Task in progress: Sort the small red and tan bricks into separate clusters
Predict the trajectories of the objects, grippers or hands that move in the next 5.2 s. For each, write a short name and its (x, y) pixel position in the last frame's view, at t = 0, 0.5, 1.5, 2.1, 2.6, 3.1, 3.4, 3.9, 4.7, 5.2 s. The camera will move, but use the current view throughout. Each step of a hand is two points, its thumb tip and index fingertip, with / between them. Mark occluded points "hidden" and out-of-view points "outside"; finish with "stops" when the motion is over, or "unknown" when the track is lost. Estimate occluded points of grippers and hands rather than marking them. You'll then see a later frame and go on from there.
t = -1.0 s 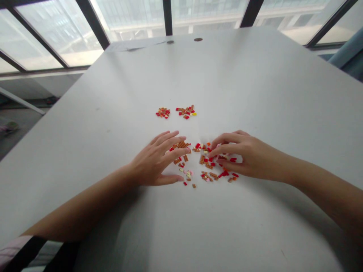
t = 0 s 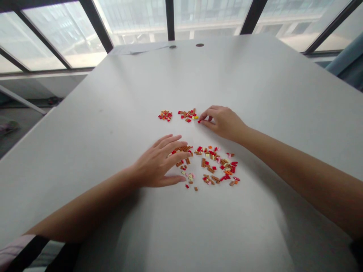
left hand: (185, 179)/(190, 156) (185, 176)/(190, 156) (184, 176)/(188, 156) (186, 176)/(191, 156) (188, 171)/(193, 154) stops
right hand: (202, 121)/(199, 122) (192, 120)/(186, 118) (198, 112)/(193, 113) (226, 150)/(215, 151) (225, 152)/(211, 151) (231, 152)/(219, 156) (232, 151)/(217, 154) (238, 146)/(226, 158) (233, 151)/(225, 164) (233, 155)/(227, 164)

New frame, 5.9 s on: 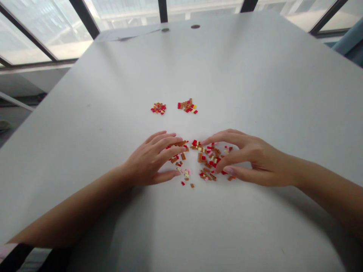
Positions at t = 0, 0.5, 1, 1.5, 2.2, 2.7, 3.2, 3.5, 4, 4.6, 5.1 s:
large pile of red and tan bricks: (205, 159) (204, 159) (203, 159) (203, 160) (187, 161) (194, 162) (203, 168) (199, 170) (206, 172) (203, 172) (191, 170)
left hand: (179, 171)/(187, 150) (179, 172)/(186, 151) (178, 173)/(186, 152) (178, 174)/(186, 157) (153, 151)/(157, 145) (156, 158)/(170, 147) (186, 180)/(197, 141) (169, 169)/(183, 133) (213, 211)/(196, 147) (215, 197)/(195, 138) (193, 205)/(177, 144)
right hand: (222, 171)/(215, 173) (224, 177)/(212, 163) (230, 170)/(210, 142) (225, 160)/(212, 146) (181, 178)/(180, 140) (203, 158)/(188, 142) (224, 169)/(205, 148) (227, 176)/(205, 156) (242, 196)/(222, 162) (223, 149)/(213, 129) (199, 167)/(194, 140)

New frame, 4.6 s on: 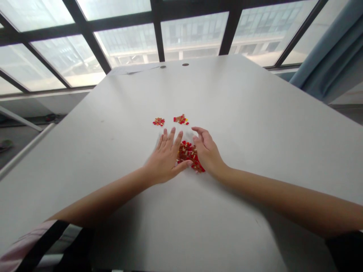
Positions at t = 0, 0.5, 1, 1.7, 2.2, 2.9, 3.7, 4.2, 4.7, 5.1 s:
large pile of red and tan bricks: (189, 156) (181, 156) (180, 152) (179, 148) (180, 149) (182, 152) stops
small tan brick: hidden hidden hidden hidden hidden hidden (176, 140) (193, 113) stops
left hand: (193, 162)/(182, 133) (181, 169)/(172, 137) (176, 167)/(170, 140) (171, 159)/(170, 136) stops
right hand: (195, 135)/(191, 128) (183, 145)/(181, 134) (176, 162)/(174, 141) (180, 139)/(171, 137) (181, 141)/(175, 141) (181, 142)/(179, 143) (176, 140)/(175, 140) (193, 112)/(192, 114) (187, 123)/(185, 124) (175, 141)/(175, 143)

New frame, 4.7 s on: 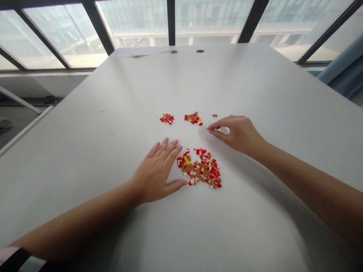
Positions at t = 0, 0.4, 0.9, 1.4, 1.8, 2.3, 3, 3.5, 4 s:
small tan brick: hidden hidden hidden (192, 150) (193, 151) (216, 120) (221, 123) stops
small tan brick: hidden hidden hidden hidden hidden hidden hidden (190, 170) (217, 133)
left hand: (186, 181)/(181, 148) (186, 180)/(180, 148) (186, 181)/(179, 149) (179, 167)/(182, 162) (181, 166)/(183, 164) (183, 172)/(182, 171) (189, 169)/(187, 170) (189, 170)/(182, 171) (187, 174)/(182, 168)
right hand: (210, 131)/(207, 131) (193, 155)/(192, 157) (198, 155)/(193, 155) (194, 149)/(192, 149) (194, 152)/(193, 150) (218, 119)/(216, 121) (198, 163)/(195, 164) (191, 169)/(190, 168) (219, 135)/(216, 133)

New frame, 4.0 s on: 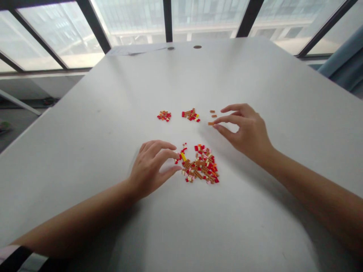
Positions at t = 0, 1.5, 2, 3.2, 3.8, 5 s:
small tan brick: (211, 124) (217, 118) (218, 114) stops
small tan brick: hidden hidden hidden (182, 164) (187, 158) (215, 116)
left hand: (182, 165)/(177, 159) (182, 168)/(182, 167) (179, 159)/(179, 160) (175, 161)/(176, 160) (180, 157)/(180, 158) (180, 166)/(180, 162)
right hand: (213, 126)/(211, 125) (217, 125)/(215, 119) (203, 142)/(201, 140) (196, 154)/(193, 155) (193, 155)/(189, 156) (219, 120)/(215, 117)

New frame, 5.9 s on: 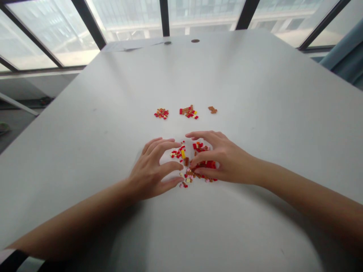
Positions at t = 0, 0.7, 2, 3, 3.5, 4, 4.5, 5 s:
small tan brick: hidden (196, 165) (214, 123) (215, 113) stops
small tan brick: hidden hidden hidden (183, 164) (185, 163) (205, 126) (215, 121) (213, 116)
left hand: (181, 174)/(181, 168) (178, 169)/(179, 169) (181, 173)/(182, 174) (177, 162)/(178, 162) (178, 160)/(179, 160) (169, 158)/(170, 146) (169, 160)/(175, 152) (170, 159)/(174, 150)
right hand: (194, 168)/(191, 168) (198, 164)/(195, 165) (215, 125)/(213, 125) (195, 151)/(197, 153) (187, 162)/(188, 162) (208, 128)/(209, 129) (219, 119)/(218, 118) (220, 119)/(217, 117)

